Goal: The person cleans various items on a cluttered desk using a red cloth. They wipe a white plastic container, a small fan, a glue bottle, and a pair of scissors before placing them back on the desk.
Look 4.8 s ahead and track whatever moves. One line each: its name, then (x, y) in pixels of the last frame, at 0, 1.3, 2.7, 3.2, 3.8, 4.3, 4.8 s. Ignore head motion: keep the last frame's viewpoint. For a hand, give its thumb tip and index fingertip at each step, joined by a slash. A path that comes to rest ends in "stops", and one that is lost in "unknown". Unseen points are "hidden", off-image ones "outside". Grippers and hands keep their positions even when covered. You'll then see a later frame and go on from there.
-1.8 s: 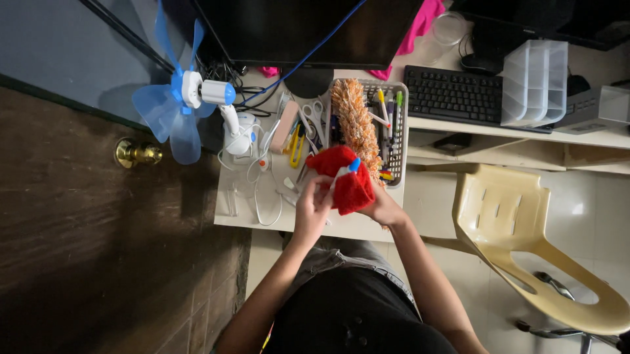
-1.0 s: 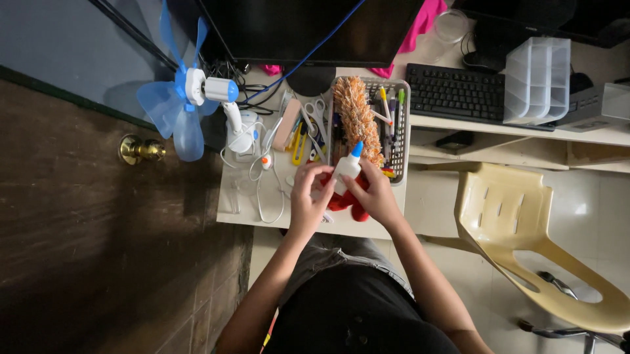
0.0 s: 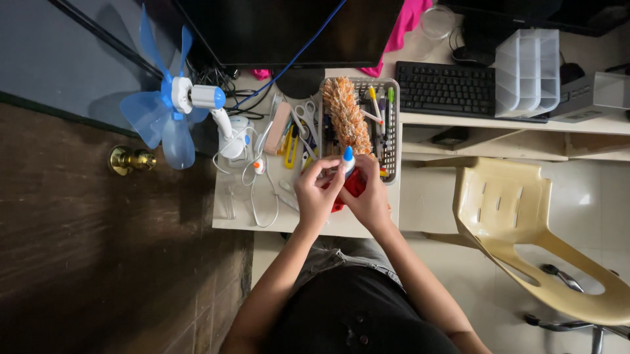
red cloth: (350, 187) (344, 193) (345, 171) (325, 171) (310, 193) (320, 191) (309, 187)
white glue bottle with blue cap: (345, 164) (341, 166) (325, 158) (320, 185) (264, 182) (259, 179) (251, 177)
left hand: (343, 169)/(339, 162) (335, 175)/(333, 174) (332, 177)/(324, 158) (308, 182)/(309, 173) (267, 186)/(257, 178) (261, 184)/(256, 174) (287, 186)/(280, 171)
right hand: (336, 182)/(358, 157) (333, 184)/(357, 159) (367, 160)/(355, 150) (319, 171)/(329, 158) (321, 174)/(321, 168) (329, 178)/(331, 166) (319, 175)/(318, 171)

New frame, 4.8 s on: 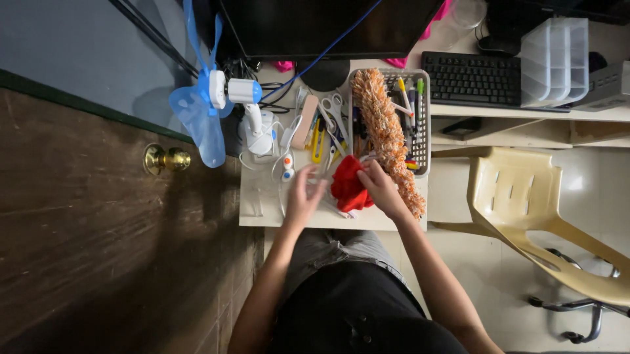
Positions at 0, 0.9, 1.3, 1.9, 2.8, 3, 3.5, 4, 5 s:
red cloth: (349, 184) (379, 182) (396, 182) (376, 182) (369, 172) (373, 170) (364, 165) (344, 175) (392, 189)
blue-handled scissors: (333, 148) (333, 148) (333, 148) (327, 153) (354, 175) (357, 170) (356, 173) (334, 155) (326, 195)
left hand: (327, 183)/(319, 168) (372, 157)/(369, 148) (330, 172)/(320, 159) (336, 179)/(335, 190) (355, 194)/(357, 201) (354, 193)/(353, 199) (358, 195)/(354, 196) (336, 189)/(337, 187) (316, 187)/(315, 187)
right hand: (360, 171)/(357, 167) (381, 194)/(375, 165) (404, 179)/(393, 160) (388, 177)/(374, 169) (364, 162)/(368, 142) (371, 163)/(373, 146) (366, 158)/(366, 147) (340, 181)/(338, 167) (414, 177)/(403, 175)

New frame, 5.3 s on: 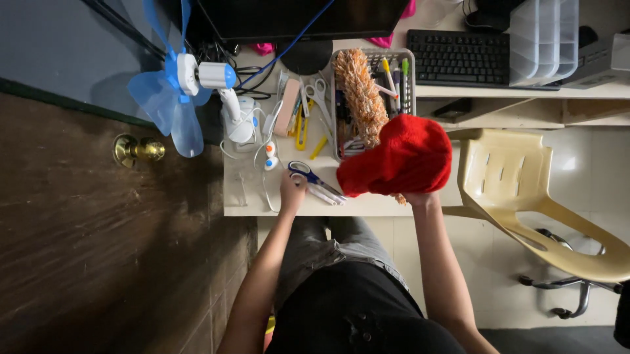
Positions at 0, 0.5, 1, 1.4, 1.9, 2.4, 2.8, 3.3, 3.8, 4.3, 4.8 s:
red cloth: (402, 157) (391, 156) (381, 164) (363, 166) (361, 159) (360, 151) (366, 150) (363, 150) (378, 151) (386, 143) (383, 143)
white tool with curved metal tip: hidden hidden hidden hidden (341, 133) (347, 150) (349, 139) (345, 156) (363, 142) (368, 150) (363, 142)
left hand: (303, 176)/(293, 170) (328, 144)/(325, 136) (332, 132)/(329, 124) (330, 135)/(326, 125) (341, 145)/(338, 145) (348, 159)/(352, 166) (346, 154)/(346, 166) (353, 156)/(354, 161) (360, 152)/(360, 159) (366, 159)/(367, 170) (362, 150)/(363, 163)
right hand: (422, 158)/(417, 134) (420, 147)/(397, 140) (391, 163)/(381, 155) (372, 162)/(360, 158) (361, 153)/(351, 144) (363, 134)/(352, 129) (374, 139)/(360, 135) (363, 144)/(360, 133) (381, 134)/(368, 127) (381, 134)/(379, 124) (385, 126)/(376, 122)

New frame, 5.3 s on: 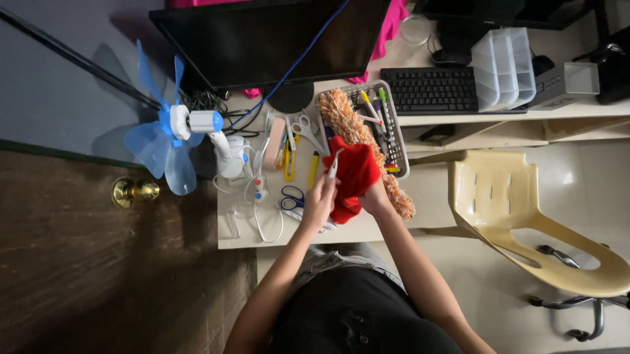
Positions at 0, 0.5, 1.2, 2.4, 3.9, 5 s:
red cloth: (353, 175) (338, 185) (340, 202) (336, 185) (365, 192) (326, 187)
white tool with curved metal tip: (333, 170) (326, 190) (301, 201) hidden hidden hidden
slim yellow cutter: (313, 170) (313, 170) (313, 170) (336, 210) (317, 197) hidden
large yellow utility knife: (289, 162) (289, 162) (289, 162) (289, 162) (289, 162) (326, 164)
left hand: (333, 179)/(338, 185) (326, 187)/(326, 187) (278, 193)/(284, 192) (335, 204)/(330, 201) (314, 193)/(315, 199) (330, 197)/(327, 193)
right hand: (366, 163)/(353, 158) (342, 174)/(334, 166) (338, 182)/(331, 201) (336, 180)/(322, 182) (381, 171)/(374, 169) (323, 186)/(319, 181)

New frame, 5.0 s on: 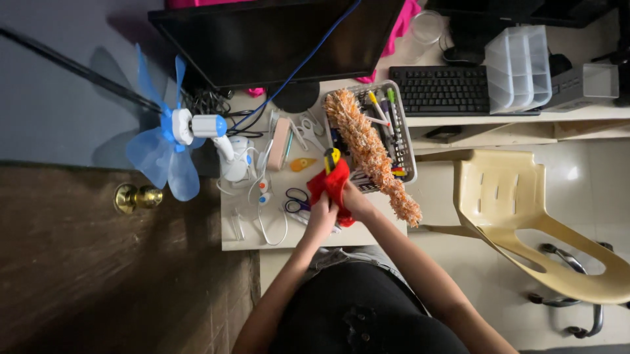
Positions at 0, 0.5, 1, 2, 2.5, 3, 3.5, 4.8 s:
red cloth: (332, 187) (348, 171) (342, 196) (371, 180) (357, 182) (334, 178) (337, 192) (352, 186)
large yellow utility knife: (332, 163) (339, 182) (337, 186) (322, 197) (312, 194) stops
orange correction tape: (301, 164) (301, 164) (301, 164) (301, 164) (305, 165) (316, 186) (328, 207) hidden
left hand: (335, 197)/(333, 192) (347, 198)/(342, 200) (327, 173)/(328, 174) (328, 188)/(325, 179) (311, 174)/(305, 163) (333, 192)/(329, 186) (325, 195)/(328, 199) (308, 162)/(308, 158)
right hand: (328, 186)/(324, 180) (347, 161)/(339, 159) (341, 181)/(335, 186) (395, 155)/(376, 151) (374, 163)/(359, 161) (334, 172)/(329, 172) (343, 186)/(343, 184) (359, 170)/(344, 163)

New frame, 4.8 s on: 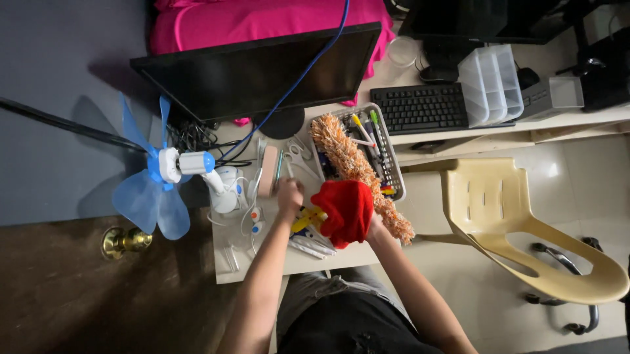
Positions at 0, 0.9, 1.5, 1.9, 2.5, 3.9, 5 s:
red cloth: (345, 210) (333, 208) (326, 234) (340, 230) (349, 208) (338, 209) (333, 202)
white pen-shaped cutter: (289, 170) (318, 211) (308, 220) (299, 243) (314, 242) hidden hidden
white scissors: (297, 158) (297, 158) (297, 158) (297, 158) (297, 158) (313, 196) (336, 225)
left hand: (299, 186)/(299, 182) (324, 223)/(317, 222) (303, 214)/(304, 213) (276, 233)/(282, 235) (295, 227)/(273, 214) (306, 188)/(305, 182) (332, 218)/(318, 203)
right hand: (350, 194)/(335, 188) (335, 189)/(321, 193) (330, 216)/(322, 234) (345, 218)/(338, 220) (370, 195)/(352, 191) (331, 199)/(318, 196) (332, 199)/(327, 196)

